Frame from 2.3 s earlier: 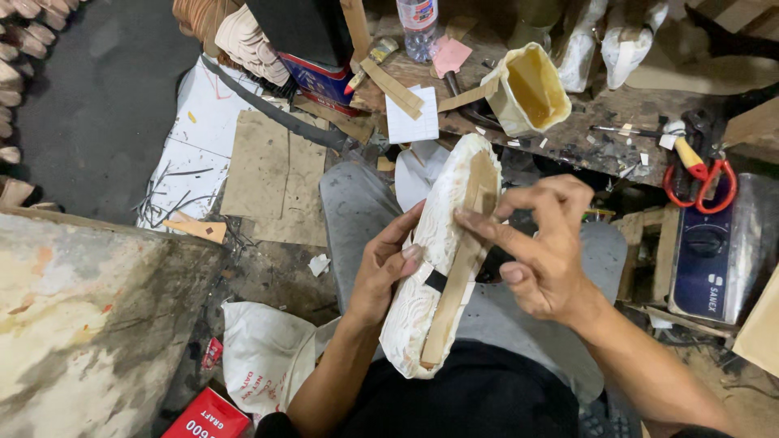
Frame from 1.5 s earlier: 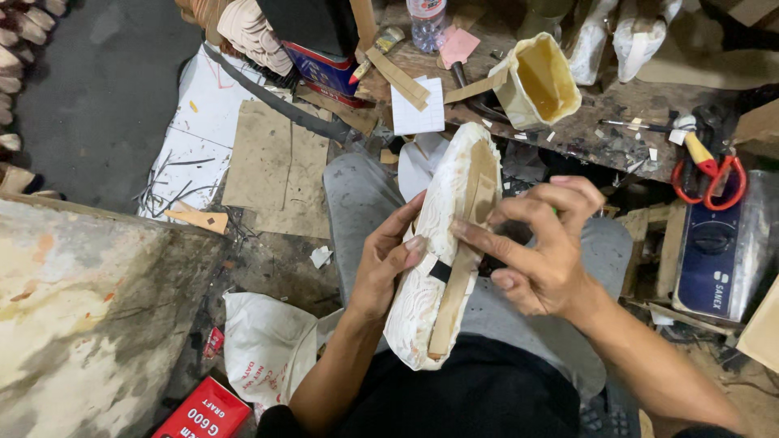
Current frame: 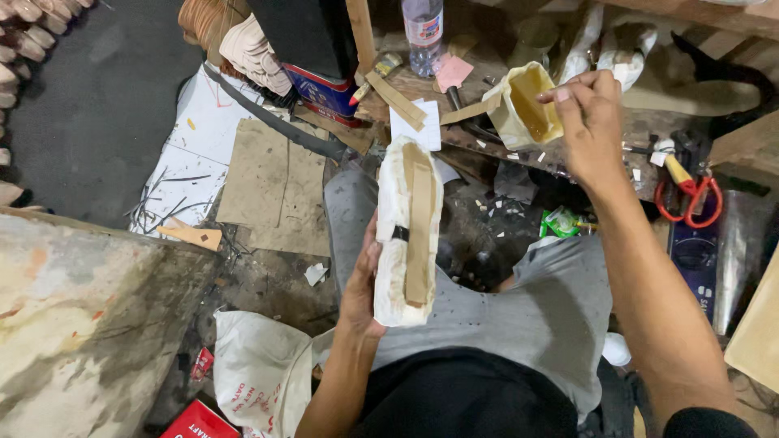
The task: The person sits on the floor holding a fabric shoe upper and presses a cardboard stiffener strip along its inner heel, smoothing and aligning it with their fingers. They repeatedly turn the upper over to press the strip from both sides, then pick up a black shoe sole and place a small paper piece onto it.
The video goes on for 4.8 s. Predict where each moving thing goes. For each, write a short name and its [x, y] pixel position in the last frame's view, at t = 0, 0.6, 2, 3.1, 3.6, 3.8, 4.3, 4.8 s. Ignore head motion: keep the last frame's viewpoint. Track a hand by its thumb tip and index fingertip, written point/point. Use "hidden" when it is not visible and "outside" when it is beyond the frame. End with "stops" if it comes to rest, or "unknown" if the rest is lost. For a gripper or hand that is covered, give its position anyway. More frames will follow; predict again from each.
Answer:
white fabric shoe upper with cardboard strip: [407, 231] [418, 227] [446, 227] [431, 235] [428, 232] [432, 241] [409, 242] [417, 251]
left hand: [375, 246]/[389, 207] [395, 249]/[392, 192] [419, 249]/[419, 197] [391, 252]/[416, 206] [389, 245]/[413, 210] [394, 254]/[420, 213] [367, 255]/[419, 233] [381, 266]/[405, 220]
right hand: [561, 93]/[543, 95] [551, 147]/[540, 159] [475, 326]/[455, 292] [468, 276]/[442, 257] [458, 331]/[435, 305] [484, 201]/[459, 184] [546, 90]/[526, 99] [524, 130]/[528, 154]

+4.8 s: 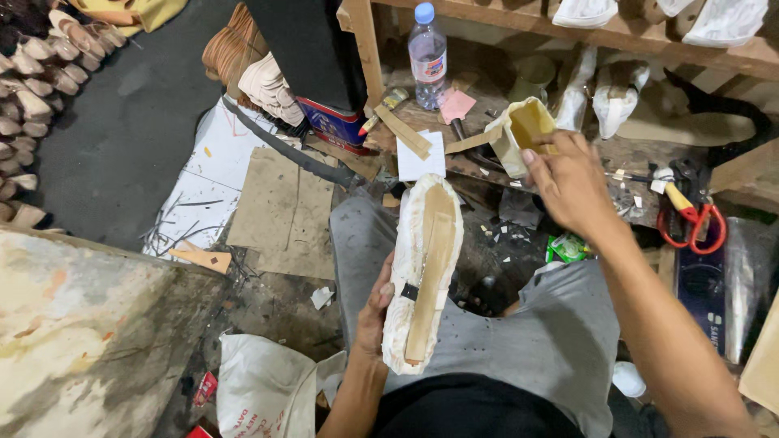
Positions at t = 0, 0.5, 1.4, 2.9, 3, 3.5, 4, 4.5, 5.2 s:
white fabric shoe upper with cardboard strip: [422, 275] [441, 273] [445, 237] [668, 131] stops
left hand: [387, 290]/[411, 244] [402, 288]/[428, 244] [435, 262]/[415, 214] [417, 306]/[399, 274] [437, 303]/[421, 269] [484, 313]/[484, 287] [454, 306]/[449, 274] [406, 255]/[388, 222] [389, 252]/[376, 218]
right hand: [526, 159]/[531, 181] [488, 266]/[462, 244] [456, 314]/[520, 254] [670, 141]/[757, 157] [665, 135]/[747, 158] [651, 280]/[731, 270] [609, 298]/[680, 284] [599, 304]/[657, 288] [621, 313]/[690, 312]

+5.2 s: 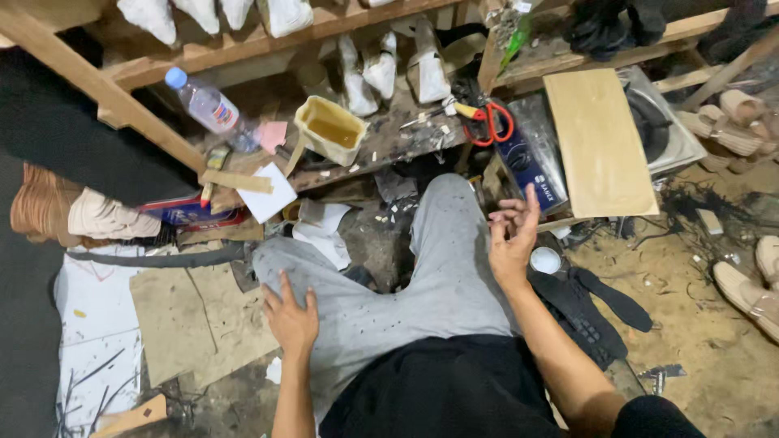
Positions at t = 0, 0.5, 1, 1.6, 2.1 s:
black shoe sole: [646, 21] outside outside [454, 131] [398, 173]
left hand: [311, 291]/[279, 269] [321, 279]/[295, 266] unknown
right hand: [500, 212]/[535, 180] [623, 50]/outside [689, 23]/outside [470, 272]/[485, 217] [445, 187]/[416, 139]

